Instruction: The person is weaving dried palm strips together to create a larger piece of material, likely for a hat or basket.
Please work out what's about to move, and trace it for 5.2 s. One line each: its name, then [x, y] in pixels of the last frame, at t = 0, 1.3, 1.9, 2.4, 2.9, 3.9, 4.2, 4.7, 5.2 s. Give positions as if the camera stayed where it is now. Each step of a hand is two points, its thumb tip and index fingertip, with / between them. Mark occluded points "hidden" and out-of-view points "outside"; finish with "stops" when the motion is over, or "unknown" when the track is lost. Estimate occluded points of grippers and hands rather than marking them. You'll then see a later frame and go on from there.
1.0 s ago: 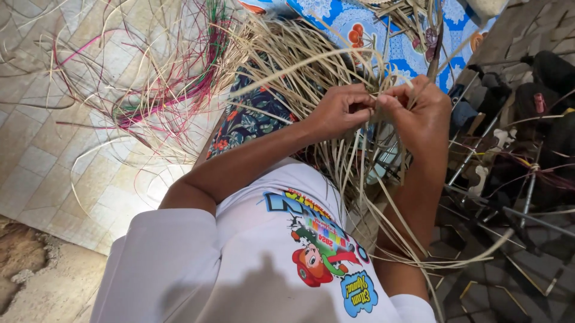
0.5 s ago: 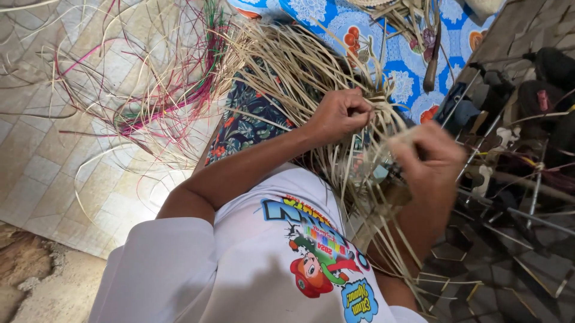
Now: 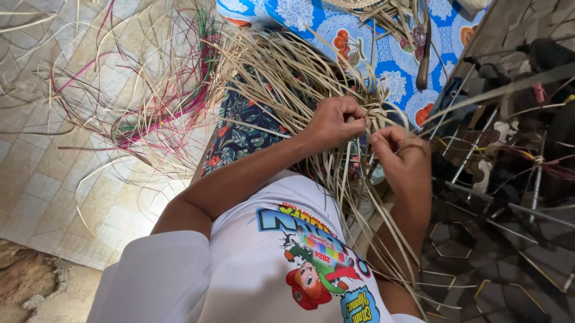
partly woven bundle of dried palm strips: [368, 113] [372, 108] [371, 110] [371, 116] [368, 115] [365, 109] [367, 108] [382, 118] [376, 116]
left hand: [363, 121]/[367, 122] [368, 114]/[370, 116] [374, 122]/[368, 124] [371, 118]/[369, 123] [372, 120]/[366, 126] [373, 121]/[367, 124] [375, 114]/[375, 120] [381, 114]/[369, 119] [372, 120]/[365, 129]
right hand: [371, 140]/[368, 144] [384, 120]/[381, 109] [382, 106]/[382, 108] [381, 161]/[385, 165] [412, 161]/[398, 157] [374, 127]/[379, 122] [376, 115]/[380, 127] [250, 148]/[248, 148] [235, 165]/[231, 169]

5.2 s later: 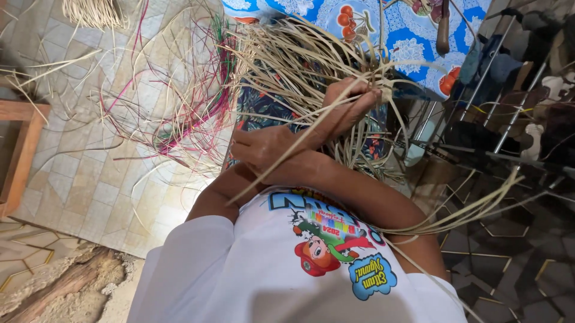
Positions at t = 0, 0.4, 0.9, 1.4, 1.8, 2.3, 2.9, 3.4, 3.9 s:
partly woven bundle of dried palm strips: [376, 86] [360, 85] [347, 91] [358, 90] [359, 89] [351, 85] [349, 84] [354, 92] [356, 90]
left hand: [376, 92]/[371, 102] [348, 78]/[355, 84] [326, 116]/[321, 125] [360, 96]/[359, 95] [355, 96]/[356, 96] [354, 95]/[355, 103] [350, 99]/[354, 101] [357, 103]/[359, 106] [360, 104]/[362, 107]
right hand: [240, 152]/[237, 156] [350, 106]/[355, 117] [353, 101]/[353, 117] [360, 109]/[362, 126] [362, 105]/[358, 115] [362, 91]/[354, 83] [344, 94]/[354, 98] [394, 109]/[397, 130] [366, 91]/[365, 101]

